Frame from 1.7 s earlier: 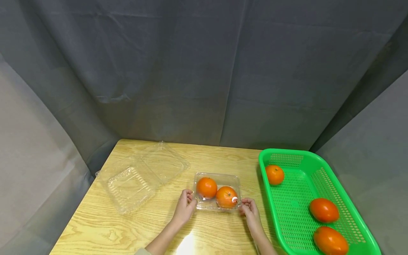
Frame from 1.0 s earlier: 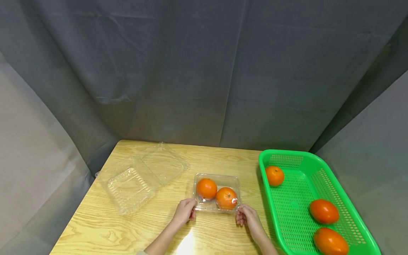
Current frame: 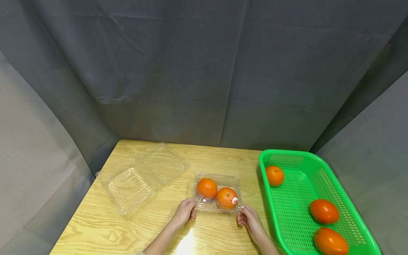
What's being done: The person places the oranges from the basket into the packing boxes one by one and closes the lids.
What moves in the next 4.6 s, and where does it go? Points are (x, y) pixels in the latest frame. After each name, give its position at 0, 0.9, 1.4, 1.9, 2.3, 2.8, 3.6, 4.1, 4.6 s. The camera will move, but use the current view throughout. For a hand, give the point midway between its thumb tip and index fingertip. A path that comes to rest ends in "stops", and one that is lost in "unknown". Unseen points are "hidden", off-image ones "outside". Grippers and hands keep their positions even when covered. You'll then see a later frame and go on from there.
clear plastic box with two oranges: (217, 193) (217, 193) (218, 192) (218, 190) (217, 184) (217, 177) (217, 168) (217, 164) (217, 161)
left hand: (201, 205) (202, 194) (208, 196) (208, 193) (209, 187) (209, 179) (210, 170) (211, 166) (211, 163)
right hand: (245, 209) (245, 201) (238, 202) (237, 198) (237, 192) (237, 184) (237, 174) (237, 169) (236, 165)

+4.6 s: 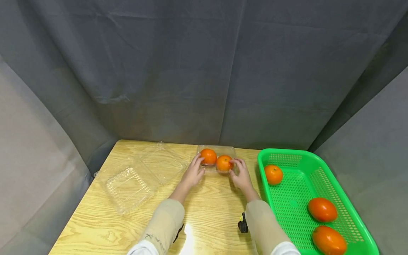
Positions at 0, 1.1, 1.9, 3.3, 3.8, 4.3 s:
left hand: (210, 162) (210, 156) (211, 155) (194, 165) (172, 163) (145, 160)
right hand: (235, 165) (235, 159) (235, 159) (219, 172) (211, 174) (200, 178)

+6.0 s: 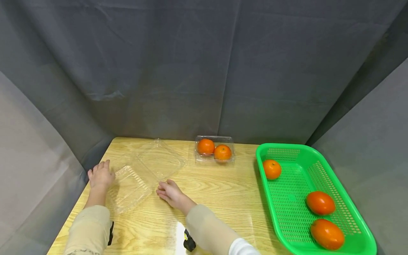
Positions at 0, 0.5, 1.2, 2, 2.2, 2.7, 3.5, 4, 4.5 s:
open clear plastic clamshell box: (143, 174) (143, 175) (147, 175) (149, 175) (151, 174) (155, 174) (163, 173) (169, 172) (176, 172)
left hand: (119, 165) (120, 168) (122, 169) (123, 172) (124, 173) (128, 175) (138, 180) (146, 182) (155, 183)
right hand: (171, 180) (169, 179) (170, 179) (175, 176) (177, 176) (182, 175) (193, 172) (200, 170) (207, 168)

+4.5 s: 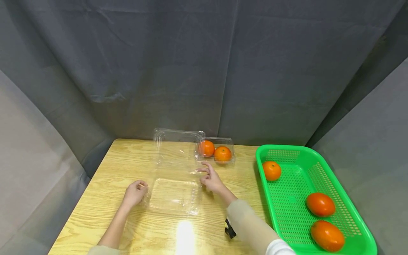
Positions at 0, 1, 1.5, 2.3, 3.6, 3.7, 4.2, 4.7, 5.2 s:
open clear plastic clamshell box: (177, 173) (193, 172) (199, 171) (209, 171) (216, 172) stops
left hand: (155, 184) (173, 185) (179, 185) (190, 186) (196, 186) stops
right hand: (207, 170) (224, 168) (230, 168) (238, 167) (245, 168) (245, 168) (246, 167) (245, 164) (258, 158)

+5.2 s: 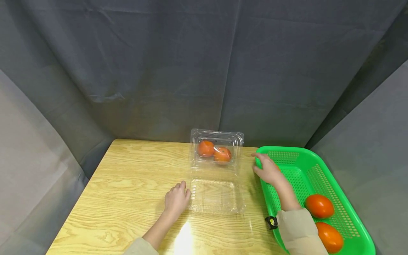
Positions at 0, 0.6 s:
right hand: (257, 159) (273, 160)

